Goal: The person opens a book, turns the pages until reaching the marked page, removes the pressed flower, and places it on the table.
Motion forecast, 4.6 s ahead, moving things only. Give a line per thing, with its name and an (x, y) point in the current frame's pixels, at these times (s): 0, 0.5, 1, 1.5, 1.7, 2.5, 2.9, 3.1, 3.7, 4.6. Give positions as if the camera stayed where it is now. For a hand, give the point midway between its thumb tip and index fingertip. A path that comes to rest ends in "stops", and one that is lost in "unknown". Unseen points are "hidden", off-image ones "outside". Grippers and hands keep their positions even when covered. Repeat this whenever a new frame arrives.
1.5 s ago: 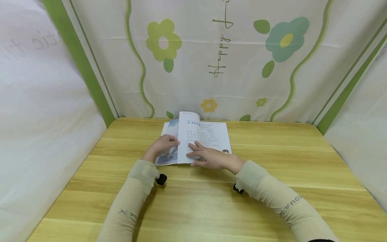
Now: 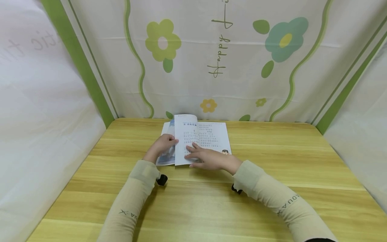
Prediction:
left hand: (175, 144) (174, 135) (182, 136) (182, 137) (183, 140) (185, 142) (184, 142) (185, 142) (183, 139) (180, 133)

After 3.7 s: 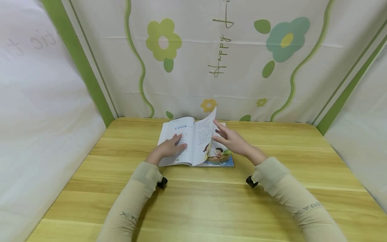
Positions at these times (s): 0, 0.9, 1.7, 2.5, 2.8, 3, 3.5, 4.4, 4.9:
right hand: (213, 129) (190, 150) (189, 160) (207, 158) (219, 162) (223, 164) (226, 162) (224, 146) (217, 133)

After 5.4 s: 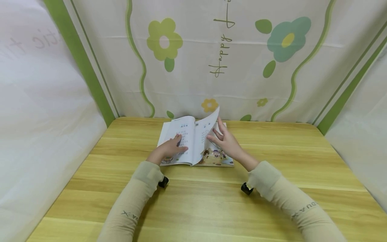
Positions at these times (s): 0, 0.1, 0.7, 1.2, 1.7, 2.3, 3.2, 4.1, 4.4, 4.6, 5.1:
right hand: (213, 126) (210, 128) (191, 145) (188, 152) (187, 157) (191, 152) (213, 142) (213, 149) (214, 150) (215, 150) (218, 149)

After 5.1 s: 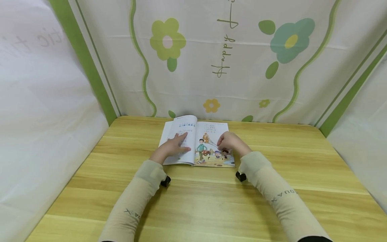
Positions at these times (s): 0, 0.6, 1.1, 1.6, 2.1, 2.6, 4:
orange pressed flower: (209, 140) (212, 135) (222, 131) (238, 128) (252, 130) (264, 135) (265, 139)
right hand: (219, 149) (220, 148) (227, 144) (243, 140) (256, 142) (266, 146) (267, 138)

